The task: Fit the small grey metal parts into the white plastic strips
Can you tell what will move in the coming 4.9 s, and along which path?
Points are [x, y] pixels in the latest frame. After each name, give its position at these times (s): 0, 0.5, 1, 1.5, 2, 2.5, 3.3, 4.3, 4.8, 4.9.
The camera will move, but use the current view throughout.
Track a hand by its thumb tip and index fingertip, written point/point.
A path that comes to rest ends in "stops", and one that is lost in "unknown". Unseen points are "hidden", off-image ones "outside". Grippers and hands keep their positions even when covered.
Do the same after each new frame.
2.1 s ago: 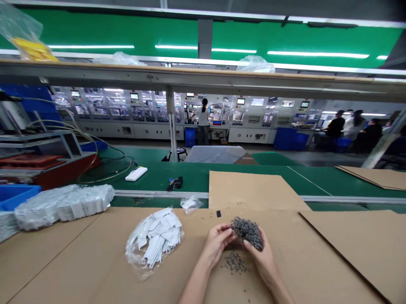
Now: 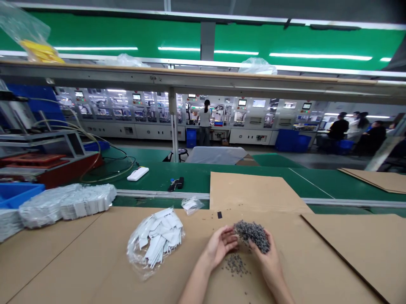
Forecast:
left hand: [225, 226]/[231, 228] [224, 225]/[230, 227] [225, 225]/[230, 228] [233, 233]/[231, 230] [233, 232]/[231, 230] [237, 236]/[236, 233] [231, 230]/[230, 230] [233, 231]/[231, 231] stops

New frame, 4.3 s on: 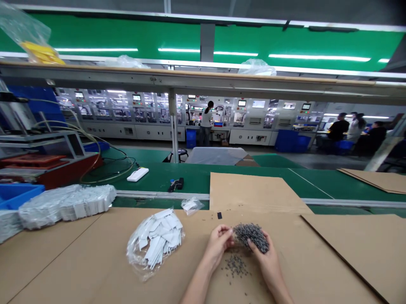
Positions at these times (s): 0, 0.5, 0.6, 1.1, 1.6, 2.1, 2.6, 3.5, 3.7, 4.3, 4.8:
left hand: [233, 232]/[231, 231] [235, 234]/[234, 231] [235, 233]/[234, 232] [233, 232]/[233, 232] [233, 231]/[234, 233] [234, 232]/[235, 232] [234, 233]/[235, 231] [233, 232]/[235, 229] [233, 231]/[232, 233] [236, 234]/[238, 232] [243, 244]/[239, 236]

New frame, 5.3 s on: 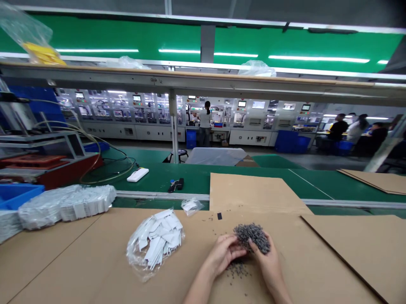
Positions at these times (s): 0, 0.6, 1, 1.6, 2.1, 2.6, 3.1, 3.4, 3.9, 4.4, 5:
clump of small grey metal parts: [251, 236] [273, 232] [263, 236] [264, 232] stops
left hand: [236, 236]/[238, 236] [228, 232]/[233, 230] [224, 237]/[232, 229] [212, 216]/[215, 217] [213, 212]/[214, 212] [229, 206]/[232, 205] [241, 204]/[239, 200] unknown
right hand: [253, 240]/[258, 231] [274, 232]/[276, 227] [269, 231]/[270, 234] [252, 235]/[248, 238] [253, 234]/[250, 238] [250, 234]/[246, 239] [248, 232]/[245, 239] [249, 233]/[246, 239] [249, 232]/[246, 239] [250, 231]/[247, 238] [263, 255]/[256, 249]

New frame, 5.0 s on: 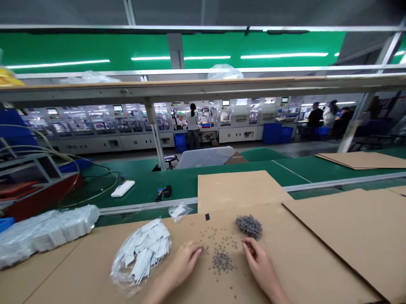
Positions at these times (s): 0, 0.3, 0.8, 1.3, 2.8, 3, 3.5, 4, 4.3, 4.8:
scatter of loose grey metal parts: [221, 258] [224, 258] [222, 246] [220, 243] [223, 245] [221, 244] [218, 241] [225, 245] stops
left hand: [202, 252]/[207, 249] [222, 296]/[226, 263] [223, 264]/[221, 241] [226, 273]/[219, 244] [221, 255]/[216, 233] [214, 248]/[215, 232] [201, 246]/[203, 244] [184, 260]/[190, 253] [141, 255]/[145, 237] [158, 255]/[150, 243]
right hand: [246, 247]/[241, 243] outside/[236, 286] [230, 258]/[227, 240] [226, 258]/[224, 241] [232, 247]/[232, 234] [225, 261]/[220, 245] [219, 265]/[214, 257] [204, 260]/[200, 259] [206, 258]/[204, 258] [208, 259]/[205, 259]

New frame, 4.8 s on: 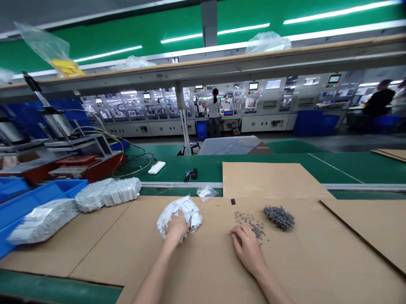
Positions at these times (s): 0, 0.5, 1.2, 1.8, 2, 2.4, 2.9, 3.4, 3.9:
bunch of white plastic strips: [177, 226] [174, 222] [228, 260] [228, 270] [222, 271] [227, 269] [224, 270] [226, 270] [218, 268]
left hand: [189, 223]/[182, 213] [180, 216]/[179, 213] [235, 271]/[234, 255] [230, 278]/[231, 270] [229, 271]/[230, 269] [233, 274]/[233, 268] [230, 269]/[232, 272] [235, 277]/[235, 270] [227, 268]/[225, 269]
right hand: [235, 235]/[232, 235] [236, 235]/[232, 235] [233, 263]/[233, 237] [245, 259]/[232, 251] [252, 253]/[245, 240] [244, 256]/[235, 252] [244, 254]/[236, 251] [238, 250]/[226, 238] [233, 268]/[232, 252]

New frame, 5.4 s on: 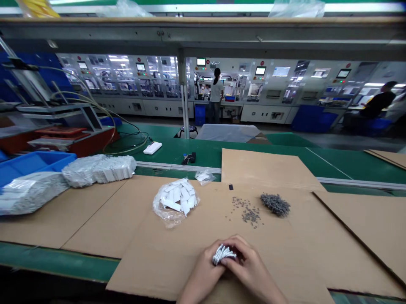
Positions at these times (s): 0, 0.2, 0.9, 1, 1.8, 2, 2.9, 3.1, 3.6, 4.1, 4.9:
bunch of white plastic strips: [224, 253] [225, 253] [227, 252] [230, 247] [234, 255] [236, 258] [218, 251] [221, 255] [232, 272] [234, 265] [239, 280]
left hand: [224, 264]/[234, 248] [227, 260]/[234, 256] [225, 248]/[228, 254] [223, 245]/[223, 250] [234, 271]/[233, 246] [236, 274]/[242, 252] [229, 250]/[225, 254] [233, 257]/[227, 254] [245, 279]/[251, 274] [242, 268]/[247, 250] [248, 287]/[252, 285]
right hand: [226, 257]/[222, 247] [229, 256]/[227, 252] [234, 252]/[233, 250] [239, 245]/[240, 242] [241, 252]/[241, 249] [236, 257]/[236, 253] [261, 239]/[259, 234] [239, 255]/[237, 255] [226, 284]/[218, 261] [230, 268]/[223, 248] [229, 294]/[221, 270]

